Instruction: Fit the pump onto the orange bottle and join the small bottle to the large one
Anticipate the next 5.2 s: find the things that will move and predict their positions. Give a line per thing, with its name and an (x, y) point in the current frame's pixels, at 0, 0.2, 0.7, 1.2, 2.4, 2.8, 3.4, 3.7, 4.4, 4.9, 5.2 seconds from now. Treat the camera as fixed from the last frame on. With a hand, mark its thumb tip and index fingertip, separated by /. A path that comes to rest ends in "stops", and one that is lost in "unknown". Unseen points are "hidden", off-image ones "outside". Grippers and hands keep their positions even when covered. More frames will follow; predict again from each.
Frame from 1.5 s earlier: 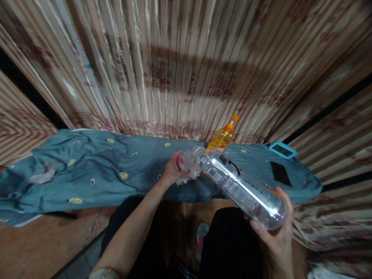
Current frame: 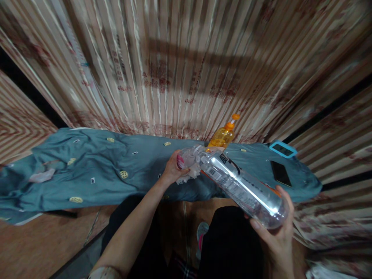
large clear plastic bottle: (244, 189) (244, 189) (244, 189) (244, 189) (244, 189) (241, 188) (235, 180) (234, 176) (236, 184) stops
right hand: (247, 217)/(277, 188) (247, 217)/(278, 189) (247, 216)/(278, 189) (247, 216)/(278, 189) (247, 215)/(277, 188) (245, 213)/(274, 187) (244, 205)/(264, 180) (245, 202)/(261, 178) (250, 203)/(260, 183) unknown

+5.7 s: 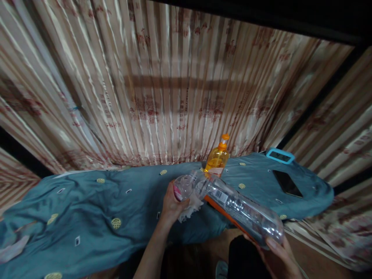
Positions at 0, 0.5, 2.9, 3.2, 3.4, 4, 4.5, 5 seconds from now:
large clear plastic bottle: (243, 211) (243, 212) hidden (254, 219) (255, 219) stops

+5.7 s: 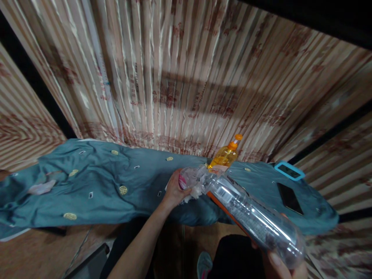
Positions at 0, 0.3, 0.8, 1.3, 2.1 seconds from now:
large clear plastic bottle: (255, 217) (255, 217) (255, 218) (252, 215) (248, 211)
right hand: (266, 244)/(282, 220) (267, 245)/(282, 220) (267, 244)/(281, 220) (265, 243)/(275, 219) (263, 234)/(262, 218)

